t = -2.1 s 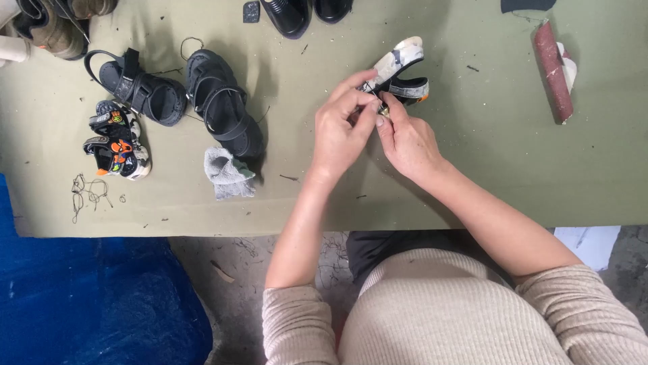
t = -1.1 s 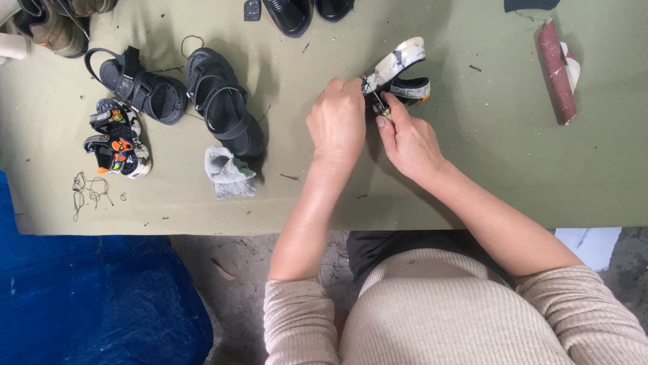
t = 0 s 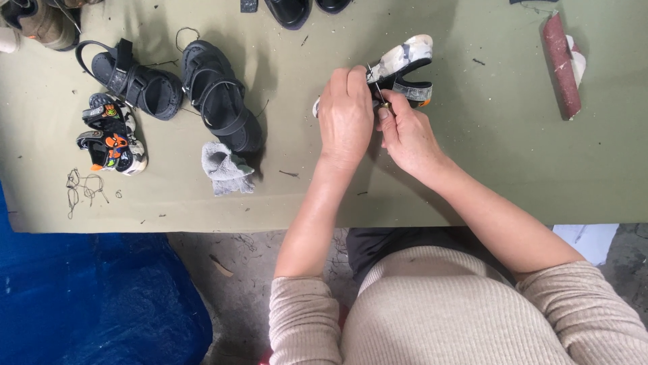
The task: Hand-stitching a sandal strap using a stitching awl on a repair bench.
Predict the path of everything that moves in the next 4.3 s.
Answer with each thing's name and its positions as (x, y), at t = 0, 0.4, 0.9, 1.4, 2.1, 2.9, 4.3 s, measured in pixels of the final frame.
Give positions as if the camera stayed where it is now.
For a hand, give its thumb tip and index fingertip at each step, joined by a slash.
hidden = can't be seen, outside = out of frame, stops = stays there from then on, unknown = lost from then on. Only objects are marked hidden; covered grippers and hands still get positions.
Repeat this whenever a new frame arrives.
left hand: (360, 81)/(359, 75) (349, 79)/(355, 76) (345, 79)/(354, 69) (374, 76)/(359, 55) (355, 65)/(364, 67) (340, 75)/(345, 90) (341, 81)/(353, 87)
right hand: (385, 110)/(378, 98) (385, 105)/(384, 87) stops

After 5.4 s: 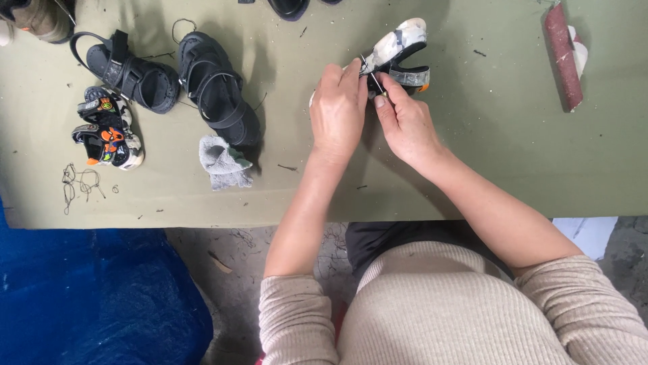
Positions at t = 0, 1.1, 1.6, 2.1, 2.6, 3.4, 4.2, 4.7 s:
left hand: (360, 79)/(353, 62) (346, 68)/(345, 55) (348, 63)/(345, 50) (351, 64)/(349, 52) (353, 65)/(351, 54) (352, 66)/(348, 54) stops
right hand: (380, 100)/(379, 74) (382, 89)/(370, 64) (377, 98)/(373, 60) (385, 93)/(380, 59) (387, 99)/(379, 64) (385, 101)/(374, 71) (391, 97)/(377, 76) (387, 110)/(380, 79)

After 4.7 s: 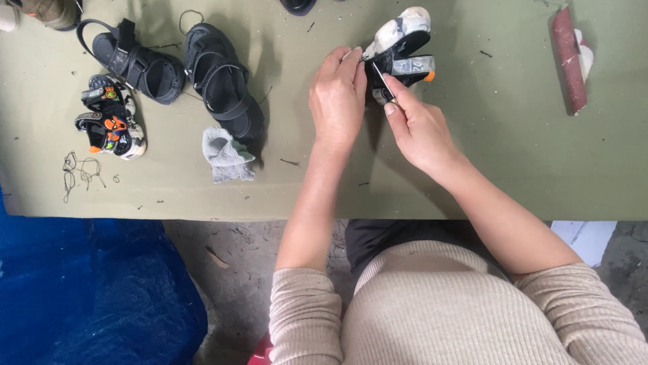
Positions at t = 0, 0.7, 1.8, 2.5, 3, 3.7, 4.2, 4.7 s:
child's sandal with white camouflage sole: (383, 56) (385, 59) (378, 55) (395, 61) (390, 52) (397, 67) stops
stitching awl with brass collar: (391, 97) (399, 93) (408, 91) (410, 99) (414, 97) (412, 111) (420, 112) (423, 108)
left hand: (357, 65)/(356, 52) (356, 68)/(355, 53) (348, 62)/(346, 49) (368, 66)/(371, 55) (360, 56)/(361, 43) (367, 70)/(372, 60) (363, 75)/(367, 62) (361, 79)/(362, 66)
right hand: (393, 107)/(387, 76) (408, 107)/(396, 86) (408, 98)/(401, 83) (413, 105)/(406, 89) (416, 103)/(409, 87) (413, 120)/(407, 101) (419, 120)/(414, 103) (425, 115)/(418, 99)

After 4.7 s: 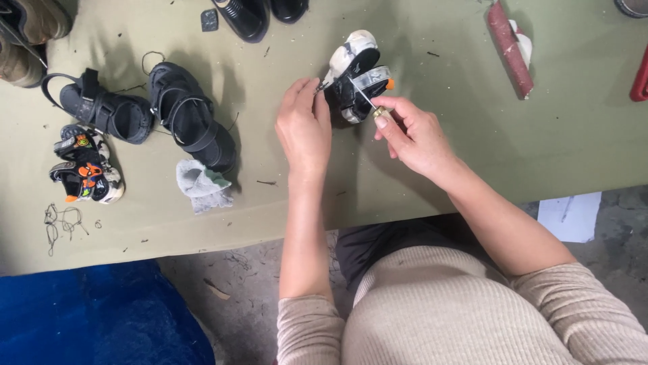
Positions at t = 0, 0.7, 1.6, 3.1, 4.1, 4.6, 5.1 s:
child's sandal with white camouflage sole: (348, 79) (333, 81) (341, 87) (330, 78) (331, 81) (334, 81) (345, 78)
stitching awl with brass collar: (380, 113) (370, 109) (373, 95) (360, 80) (361, 84) (366, 85) (367, 87)
left hand: (316, 93)/(316, 81) (302, 100)/(305, 85) (316, 102)/(317, 93) (286, 88)/(288, 86) (283, 91)/(286, 88) (280, 108)/(278, 105) (320, 100)/(310, 85)
right hand: (382, 119)/(373, 104) (371, 118)/(365, 98) (376, 102)/(367, 83) (360, 89)/(354, 69) (361, 92)/(356, 71) (367, 93)/(361, 73) (370, 94)/(362, 71)

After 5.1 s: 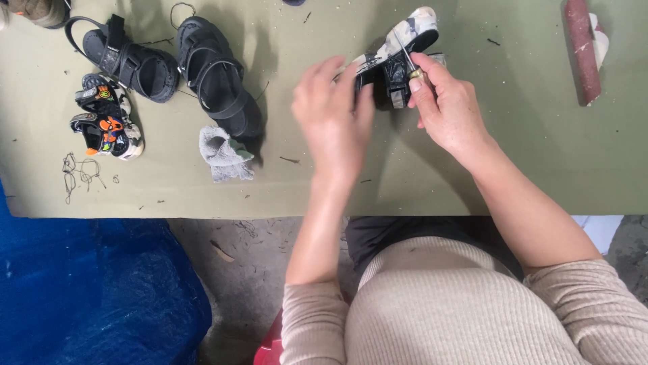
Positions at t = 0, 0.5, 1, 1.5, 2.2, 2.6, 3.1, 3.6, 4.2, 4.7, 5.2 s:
child's sandal with white camouflage sole: (393, 61) (393, 60) (389, 60) (387, 59) (384, 53) stops
stitching awl with brass collar: (416, 74) (411, 94) (408, 97) (406, 97) (403, 91) (401, 90) (397, 88) (396, 85) (400, 81) stops
left hand: (364, 84)/(357, 66) (366, 62)/(362, 47) (364, 66)/(360, 50) (363, 66)/(356, 52) (363, 66)/(353, 46) (363, 64)/(353, 44) (363, 64)/(350, 47) (365, 63)/(353, 47) stops
right hand: (418, 83)/(413, 56) (414, 104)/(404, 76) (410, 107)/(404, 79) (408, 106)/(402, 79) (407, 99)/(396, 78) (404, 98)/(394, 75) (401, 97)/(392, 74) (394, 93)/(388, 67) (394, 87)/(397, 51) (392, 87)/(396, 52) (387, 86)/(399, 56)

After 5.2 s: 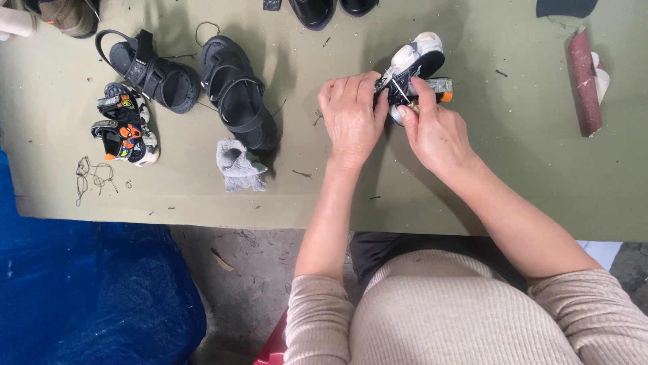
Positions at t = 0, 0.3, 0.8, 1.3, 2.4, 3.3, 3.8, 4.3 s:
child's sandal with white camouflage sole: (399, 81) (399, 85) (400, 90) (403, 96) (410, 101) (408, 98) (410, 100) (404, 101)
stitching awl with brass collar: (412, 104) (411, 107) (411, 111) (412, 119) (412, 126) stops
left hand: (384, 89)/(376, 75) (385, 90)/(378, 77) (385, 96)/(379, 80) (376, 93)/(382, 84) (378, 73)/(386, 82) (371, 94)/(367, 108) (389, 83)/(387, 98) (370, 71)/(385, 76)
right hand: (402, 109)/(414, 82) (402, 111)/(416, 86) (402, 119)/(414, 94) (407, 129)/(414, 107) (410, 136)/(414, 114) stops

